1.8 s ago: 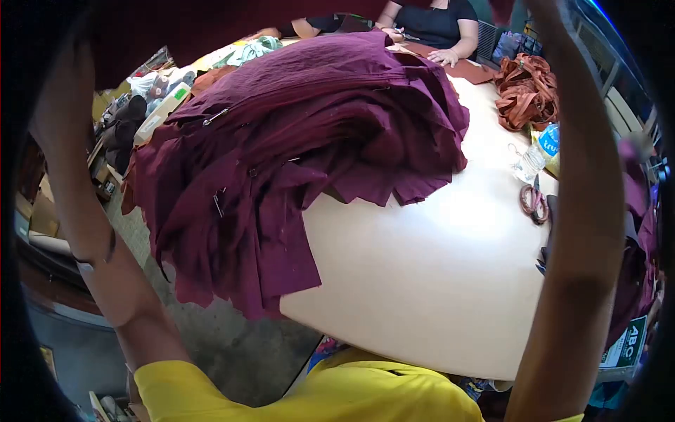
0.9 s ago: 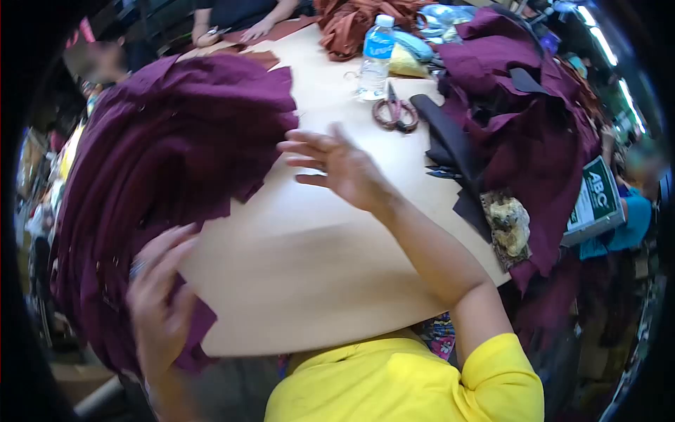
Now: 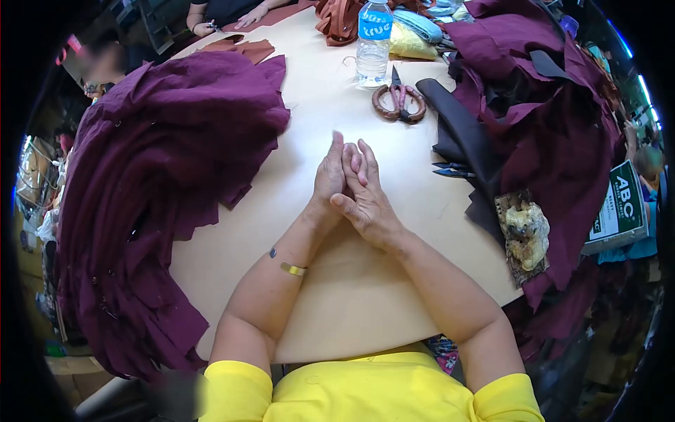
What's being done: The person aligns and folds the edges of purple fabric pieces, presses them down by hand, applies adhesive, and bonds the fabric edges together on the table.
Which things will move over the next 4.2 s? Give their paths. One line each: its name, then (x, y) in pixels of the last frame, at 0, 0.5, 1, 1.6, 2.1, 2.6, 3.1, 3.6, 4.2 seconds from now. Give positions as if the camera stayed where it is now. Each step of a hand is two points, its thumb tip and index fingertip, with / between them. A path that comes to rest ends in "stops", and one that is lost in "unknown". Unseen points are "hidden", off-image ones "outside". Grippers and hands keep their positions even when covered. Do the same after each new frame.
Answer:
purple fabric piece with black lining: (522, 132) (522, 132) (522, 132) (522, 132) (522, 132) (522, 132) (522, 132) (522, 132) (538, 139)
left hand: (339, 133)/(353, 161) (335, 134)/(357, 159) (331, 138)/(352, 158) (345, 141)/(366, 155) (344, 141)/(364, 156) (331, 133)/(345, 156) (336, 135)/(353, 143) (323, 134)/(332, 157) (454, 307)/(456, 304)
right hand: (333, 199)/(347, 145) (330, 207)/(344, 150) (328, 211)/(343, 152) (368, 172)/(355, 147) (404, 155)/(344, 150) (335, 195)/(339, 155) (364, 170)/(344, 149) (359, 175)/(359, 162) (562, 112)/(566, 83)

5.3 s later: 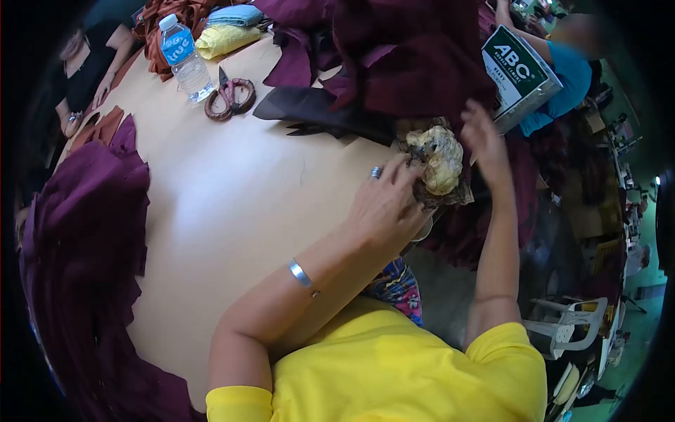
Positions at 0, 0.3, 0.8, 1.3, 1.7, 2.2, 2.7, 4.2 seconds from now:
purple fabric piece with black lining: (395, 69) (395, 69) (362, 48) (272, 122) (207, 202) (169, 257) (153, 277) (97, 289)
yellowish glue lump on cardboard: (436, 158) (386, 153) (378, 153) (381, 144) (383, 135) stops
left hand: (417, 207)/(420, 175) (389, 197)/(391, 156) (389, 191)/(387, 149) unknown
right hand: (459, 127)/(467, 104) (397, 162)/(407, 117) outside unknown

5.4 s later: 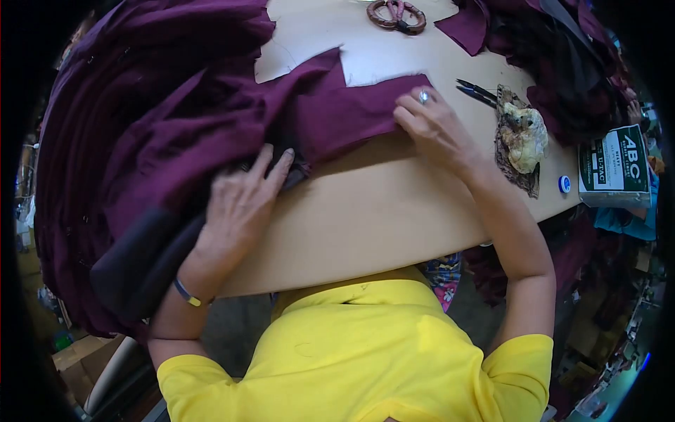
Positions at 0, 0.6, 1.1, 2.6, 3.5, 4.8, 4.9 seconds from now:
small blue balm jar: (562, 186) (562, 186) (562, 186) (351, 142) (332, 125) (312, 132) (315, 133)
white jar lid with blue label: (565, 184) (565, 184) (565, 184) (359, 138) (359, 142) (305, 164) (307, 166)
left hand: (256, 176)/(279, 141) (379, 167)/(373, 162) (384, 204)/(379, 216) (347, 160)/(326, 115) (320, 138)/(299, 138) (271, 108)/(311, 143) (273, 107)/(313, 143)
right hand: (411, 111)/(404, 107) (398, 176)/(369, 158) (396, 218)/(369, 215) (328, 113)/(320, 78) (333, 127)/(337, 82) (313, 187)/(308, 118) (317, 186)/(313, 118)

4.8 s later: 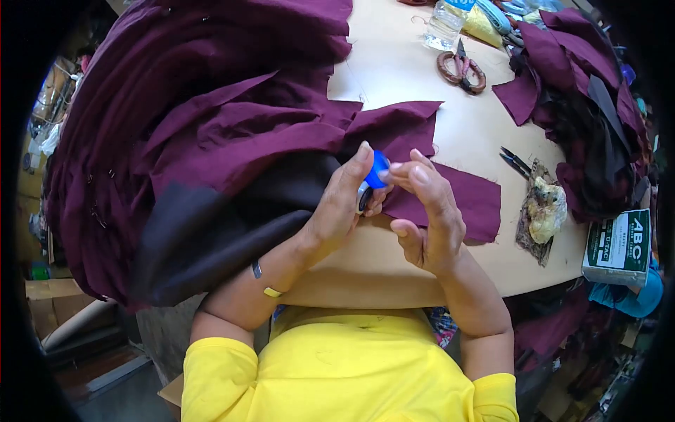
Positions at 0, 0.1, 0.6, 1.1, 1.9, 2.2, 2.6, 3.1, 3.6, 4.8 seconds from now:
small blue balm jar: (377, 170) (381, 171) (383, 172) (387, 180) (392, 188) (393, 189) (381, 188) (404, 216) (423, 288) (401, 203)
white jar lid with blue label: (364, 197) (367, 199) (367, 201) hidden hidden hidden (362, 209) hidden hidden (389, 234)
left hand: (356, 140)/(380, 182) (359, 139)/(382, 183) (363, 146)/(388, 186) (380, 154)/(390, 198) (389, 167)/(396, 201) (386, 163)/(392, 198) (362, 158)/(390, 193) (398, 199)/(402, 227) (429, 303)/(402, 281) (383, 167)/(413, 223)
right hand: (386, 228)/(402, 168) (390, 228)/(408, 170) (634, 299)/(552, 160) (649, 283)/(638, 223) (644, 314)/(608, 336) unknown

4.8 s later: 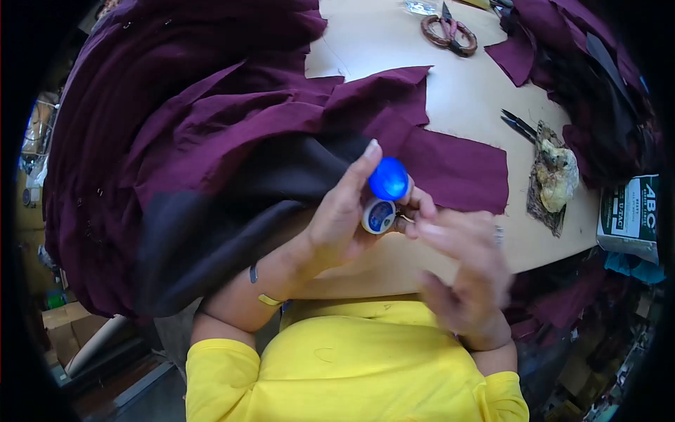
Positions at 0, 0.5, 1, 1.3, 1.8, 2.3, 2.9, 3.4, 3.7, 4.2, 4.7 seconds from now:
purple fabric piece with black lining: (258, 137) (258, 137) (258, 137) (258, 137) (258, 137) (269, 132) (266, 129) (271, 127) (273, 127) (284, 124) (303, 121)
small blue balm jar: (389, 179) (406, 182) (417, 214) (435, 216) (592, 211) stops
white jar lid with blue label: (379, 216) (436, 210) (429, 213) (448, 217) (594, 211) stops
left hand: (365, 140)/(407, 201) (403, 185)/(423, 166) (426, 235)/(434, 188) (442, 259)/(453, 196) (524, 401)/(530, 370) (390, 199)/(411, 187) (380, 191)/(405, 176) (384, 189)/(403, 176) (387, 194)/(409, 182) (359, 182)/(405, 159) (383, 185)/(432, 171)
right hand: (419, 294)/(440, 229) (428, 229)/(444, 182) (441, 219)/(441, 191) (467, 221)/(471, 191) (596, 207)/(604, 202) (576, 400)/(536, 357) (552, 418)/(558, 397) (530, 402)/(550, 368) (496, 238)/(510, 188) (542, 231)/(557, 206) (486, 276)/(506, 256)

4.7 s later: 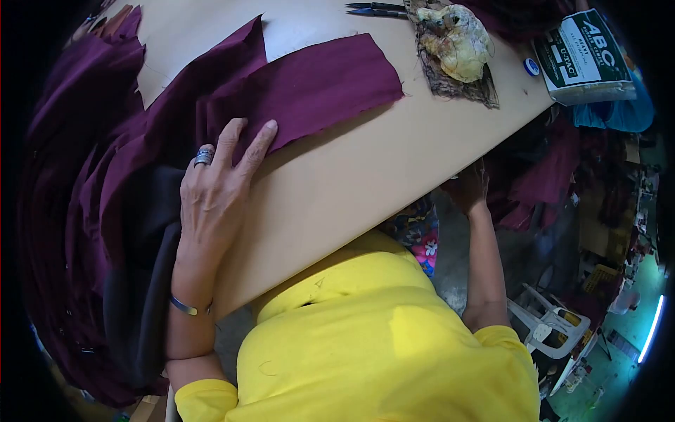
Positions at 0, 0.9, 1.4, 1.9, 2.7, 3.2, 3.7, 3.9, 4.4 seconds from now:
purple fabric piece with black lining: (174, 142) (165, 155) (168, 157) (169, 160) (169, 163) (167, 167) (165, 171) (163, 161) (164, 149)
left hand: (229, 165)/(266, 119) (238, 173)/(267, 123) (239, 174)/(274, 124) (232, 181)/(267, 133) (227, 197)/(237, 171) (215, 208)/(218, 194) (217, 212)/(218, 196) (217, 207)/(218, 191) (222, 195)/(221, 178)
right hand: (442, 184)/(453, 154) (499, 182)/(499, 165) (408, 120)/(385, 87) (404, 116)/(395, 82) (399, 121)/(360, 88) (341, 162)/(306, 125) (286, 202)/(254, 172) (363, 176)/(318, 162) (448, 184)/(454, 156)

